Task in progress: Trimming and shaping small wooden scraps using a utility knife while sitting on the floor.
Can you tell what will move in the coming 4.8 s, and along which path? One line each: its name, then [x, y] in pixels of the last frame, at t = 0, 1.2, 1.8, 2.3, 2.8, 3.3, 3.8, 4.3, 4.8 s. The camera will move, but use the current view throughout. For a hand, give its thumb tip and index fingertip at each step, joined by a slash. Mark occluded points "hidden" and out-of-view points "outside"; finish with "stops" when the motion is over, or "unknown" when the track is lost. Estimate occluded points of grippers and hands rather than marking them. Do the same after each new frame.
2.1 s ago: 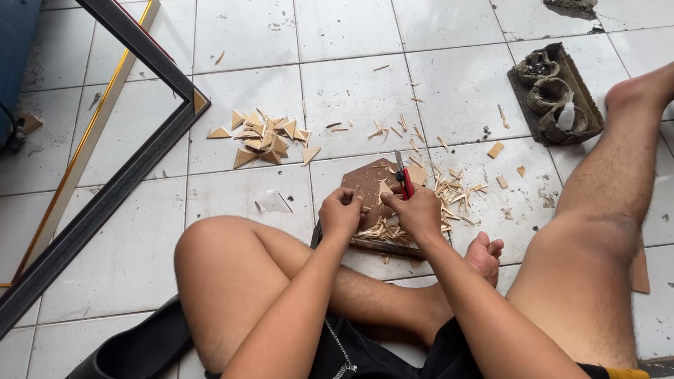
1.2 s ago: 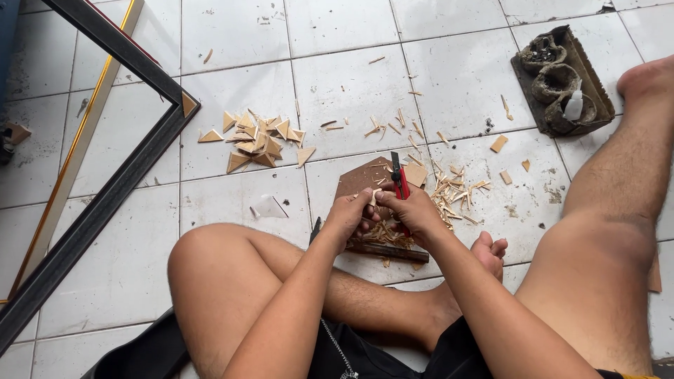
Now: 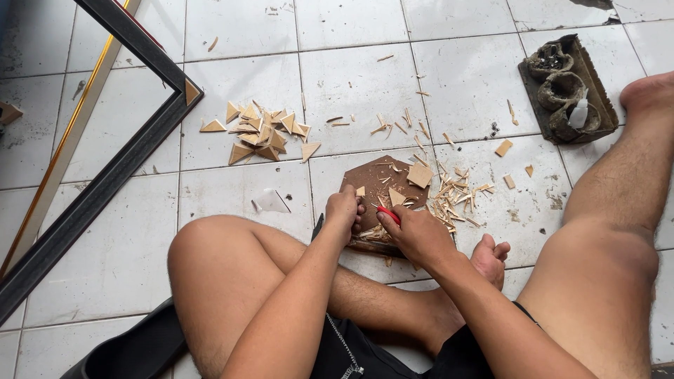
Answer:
red utility knife: [388, 215] [387, 213] [380, 209] [379, 197] [406, 180] [408, 193] [410, 185] [395, 181] [387, 210]
small triangular wood piece: [359, 192] [360, 192] [359, 191] [358, 191] [372, 190] [372, 185] [376, 183] [365, 188] [355, 193]
left hand: [354, 194]/[356, 201] [354, 192]/[356, 200] [353, 193]/[354, 200] [354, 192]/[354, 199] [368, 187]/[359, 200] [389, 188]/[374, 192] [373, 190]/[365, 187] [357, 183]/[363, 196] [347, 193]/[354, 199]
right hand: [382, 216]/[391, 221] [381, 214]/[391, 222] [376, 212]/[390, 219] [375, 199]/[387, 211] [389, 187]/[393, 202] [396, 182]/[394, 192] [391, 174]/[393, 179] [383, 179]/[379, 200] [379, 210]/[386, 220]

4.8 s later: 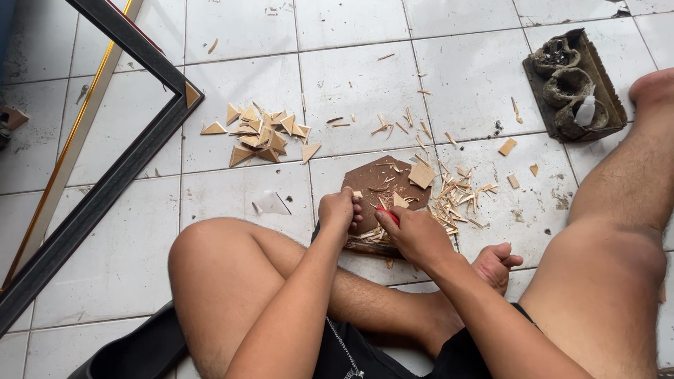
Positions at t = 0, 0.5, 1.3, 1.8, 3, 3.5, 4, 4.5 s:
red utility knife: [388, 214] [386, 215] [380, 212] [374, 208] [395, 190] [381, 204] stops
right hand: [380, 214]/[387, 224] [378, 215]/[387, 223] [376, 213]/[386, 226] [371, 210]/[384, 224] [386, 193]/[388, 199] [377, 208]/[385, 215] [380, 209]/[390, 220] [378, 213]/[389, 223]

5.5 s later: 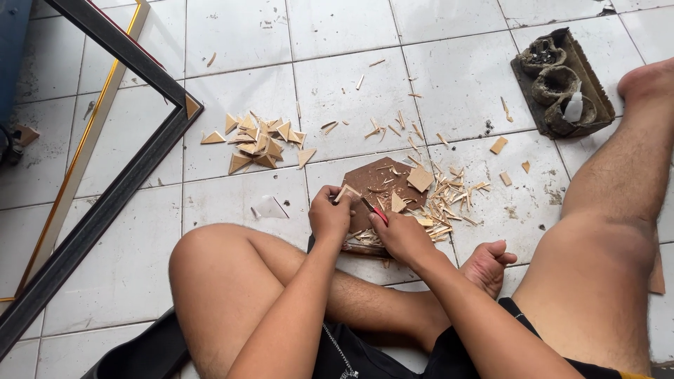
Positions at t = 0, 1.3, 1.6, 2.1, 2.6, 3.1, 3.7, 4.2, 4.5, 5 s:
red utility knife: [377, 213] [419, 186] [416, 188] [404, 190] [393, 215] [391, 212] [390, 213] [387, 212] [384, 207] [391, 210]
small triangular wood piece: [397, 202] [393, 200] [390, 202] [373, 192] [366, 197] stops
left hand: [348, 197]/[347, 196] [387, 209]/[385, 202] [384, 212]/[384, 207] [366, 191]/[369, 206] [358, 200]/[364, 209] [358, 199]/[364, 206] stops
right hand: [373, 218]/[383, 229] [404, 206]/[408, 202] [401, 213]/[413, 212] [392, 193]/[392, 208] [385, 214]/[396, 227] [384, 212]/[398, 223] [380, 213]/[396, 223] [381, 212]/[393, 223] [381, 209]/[396, 218] [385, 209]/[396, 218]

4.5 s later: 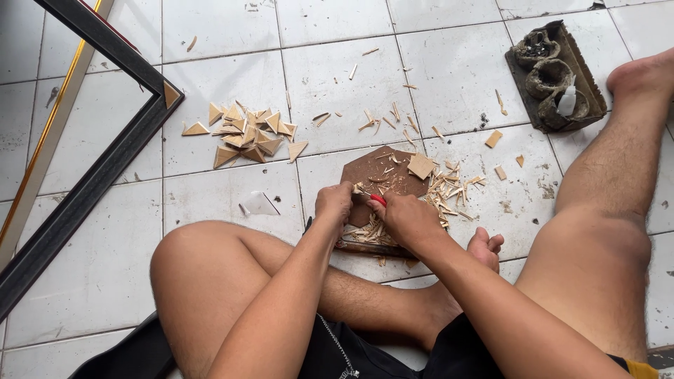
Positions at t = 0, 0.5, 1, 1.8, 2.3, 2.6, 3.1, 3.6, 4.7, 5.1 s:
red utility knife: [377, 199] [385, 203] [381, 199] [403, 190] [405, 182] [405, 186] [386, 201] [382, 208] [369, 202] [393, 217]
small triangular wood piece: [356, 189] [358, 188] [357, 190] [380, 188] [369, 180] [372, 179] [354, 190] stops
left hand: [348, 190]/[354, 196] [351, 188]/[356, 193] [349, 188]/[355, 193] [383, 182]/[371, 193] [368, 190]/[366, 181] [382, 189]/[380, 184] [348, 189]/[354, 197] [344, 190]/[353, 196] [348, 189]/[356, 200] [343, 188]/[354, 199]
right hand: [374, 201]/[389, 211] [380, 202]/[389, 211] [377, 199]/[389, 218] [389, 187]/[390, 194] [384, 177]/[386, 179] [387, 182]/[388, 189] [374, 201]/[382, 214] [375, 207]/[382, 219] [365, 201]/[377, 216] [386, 213]/[394, 238]

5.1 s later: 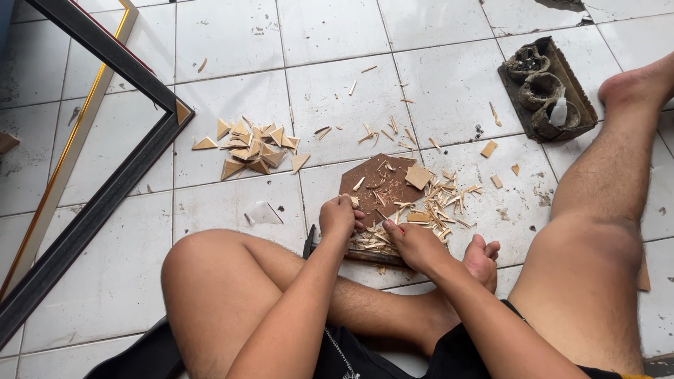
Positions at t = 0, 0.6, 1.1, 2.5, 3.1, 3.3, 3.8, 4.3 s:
red utility knife: [394, 226] [435, 177] [432, 171] [405, 173] [403, 169] [400, 176] [373, 190] [371, 192]
square wood piece: [418, 177] [418, 174] [418, 172] [384, 182] [367, 184] [364, 186] [364, 186] [370, 188]
left hand: [345, 199]/[357, 210] [360, 200]/[358, 193] [371, 220]/[368, 207] [348, 187]/[350, 171] [343, 200]/[350, 182] [357, 201]/[361, 187] [355, 193]/[357, 197] [350, 194]/[357, 197]
right hand: [386, 222]/[396, 248] [417, 187]/[435, 178] [424, 185]/[430, 158] [392, 186]/[394, 173] [391, 175]/[392, 181] [403, 173]/[394, 199] [371, 194]/[380, 205] [368, 198]/[381, 210]

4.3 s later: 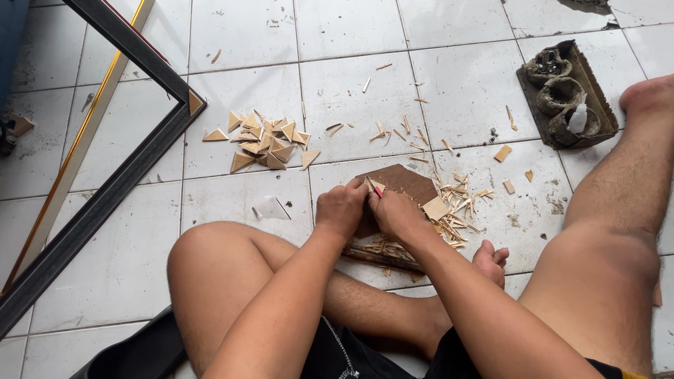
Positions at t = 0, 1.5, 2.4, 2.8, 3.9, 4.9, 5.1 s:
red utility knife: [376, 191] [376, 196] [370, 200] [382, 228] [403, 189] [401, 194] [395, 187]
square wood piece: [375, 187] [362, 191] [367, 193] [364, 199] [370, 203] [377, 205] [360, 197]
left hand: [355, 192]/[362, 196] [355, 200]/[353, 200] [350, 199]/[351, 204] [348, 201]/[351, 204] [366, 204]/[365, 204] [369, 195]/[368, 206] [350, 197]/[348, 190]
right hand: [373, 197]/[386, 210] [371, 199]/[377, 215] [365, 207]/[378, 222] [377, 234]/[390, 250] [380, 206]/[382, 200] [383, 191]/[386, 196] [389, 192]/[389, 195]

